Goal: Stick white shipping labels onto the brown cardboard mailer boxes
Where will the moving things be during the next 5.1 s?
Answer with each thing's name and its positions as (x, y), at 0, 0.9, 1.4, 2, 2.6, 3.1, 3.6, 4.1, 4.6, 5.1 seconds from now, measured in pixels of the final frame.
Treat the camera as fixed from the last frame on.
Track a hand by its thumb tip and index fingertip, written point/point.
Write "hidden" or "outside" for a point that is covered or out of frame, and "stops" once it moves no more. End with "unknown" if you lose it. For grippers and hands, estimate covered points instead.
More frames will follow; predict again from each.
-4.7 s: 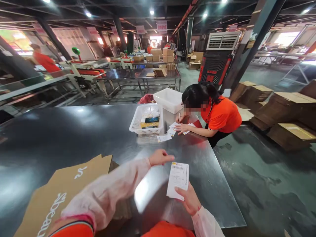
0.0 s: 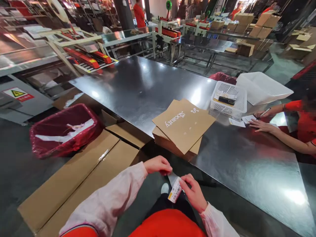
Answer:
strip of white shipping labels: (174, 187) (163, 209) (171, 198) (165, 164) (163, 146) (152, 140) (163, 137) (177, 155) (170, 160) (166, 164)
flat brown cardboard mailer: (184, 124) (184, 124) (184, 124) (184, 124) (184, 124) (184, 124) (192, 127) (243, 177) (242, 186) (242, 186)
white shipping label: hidden hidden hidden hidden (182, 134) (189, 129) (191, 129) (242, 181) (236, 180) (236, 180)
left hand: (171, 169)/(168, 169) (167, 192)/(169, 190) (176, 186)/(178, 184) (174, 160)/(182, 153) (161, 138)/(164, 139) (154, 122)/(159, 122) (165, 115)/(169, 112) (182, 136)/(180, 138) (169, 119)/(168, 123) (169, 151)/(172, 144)
right hand: (180, 179)/(178, 185) (171, 196)/(166, 187) (177, 187)/(175, 182) (178, 159)/(176, 161) (193, 120)/(195, 124) (172, 132)/(172, 122) (199, 130)/(203, 127) (262, 171)/(268, 170) (169, 173)/(163, 159) (174, 152)/(170, 147)

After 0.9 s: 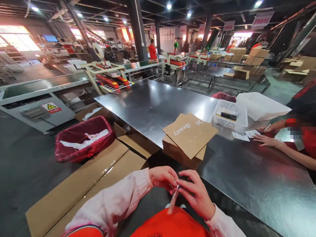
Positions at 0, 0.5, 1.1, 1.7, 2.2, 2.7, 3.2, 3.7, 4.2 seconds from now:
strip of white shipping labels: (174, 199) (181, 191) (175, 162) (171, 152) (162, 145) (171, 144) (185, 150) (179, 156) (176, 161)
flat brown cardboard mailer: (191, 134) (191, 134) (191, 134) (191, 134) (191, 134) (196, 136) (246, 182) (238, 177) (238, 177)
white shipping label: hidden hidden hidden (187, 144) (194, 139) (195, 140) (248, 192) (242, 192) (242, 192)
left hand: (177, 185)/(178, 186) (184, 181)/(185, 181) (182, 158)/(188, 154) (169, 144)/(172, 146) (164, 130)/(168, 130) (173, 126)/(176, 123) (189, 136)/(187, 139) (178, 125)/(178, 127) (179, 149)/(180, 145)
right hand: (181, 188)/(176, 179) (185, 180)/(184, 176) (185, 158)/(184, 159) (197, 131)/(199, 134) (178, 140)/(178, 132) (203, 139)/(205, 137) (262, 175)/(269, 176) (179, 167)/(173, 158) (182, 151)/(178, 149)

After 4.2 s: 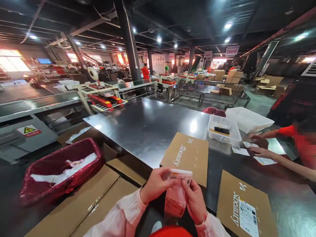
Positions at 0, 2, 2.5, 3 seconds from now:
strip of white shipping labels: (177, 194) (175, 163) (175, 165) (204, 186)
flat brown cardboard mailer: (187, 157) (193, 160) (194, 163) (246, 204)
white shipping label: hidden (189, 159) (191, 161) (246, 205)
left hand: (179, 180)/(180, 173) (179, 152)/(180, 150) (175, 149)/(176, 151) (203, 197)/(204, 193)
right hand: (182, 181)/(178, 177) (203, 173)/(207, 171) (203, 175)/(211, 173) (234, 206)/(233, 192)

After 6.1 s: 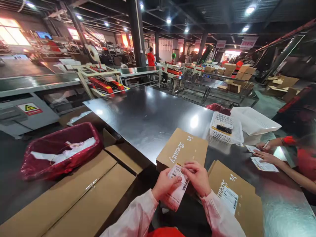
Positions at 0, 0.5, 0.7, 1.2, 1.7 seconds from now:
strip of white shipping labels: (174, 190) (158, 195) (155, 195) (167, 172) (193, 192)
flat brown cardboard mailer: (184, 151) (184, 151) (184, 151) (186, 154) (233, 200)
white shipping label: (179, 178) (182, 157) (183, 154) (183, 156) (230, 200)
left hand: (182, 178)/(178, 178) (157, 211)/(163, 208) (156, 211)/(161, 203) (169, 150)/(170, 149) (195, 197)/(195, 184)
right hand: (182, 165)/(182, 166) (183, 146)/(187, 140) (174, 156)/(178, 146) (195, 164)/(203, 165) (223, 206)/(221, 199)

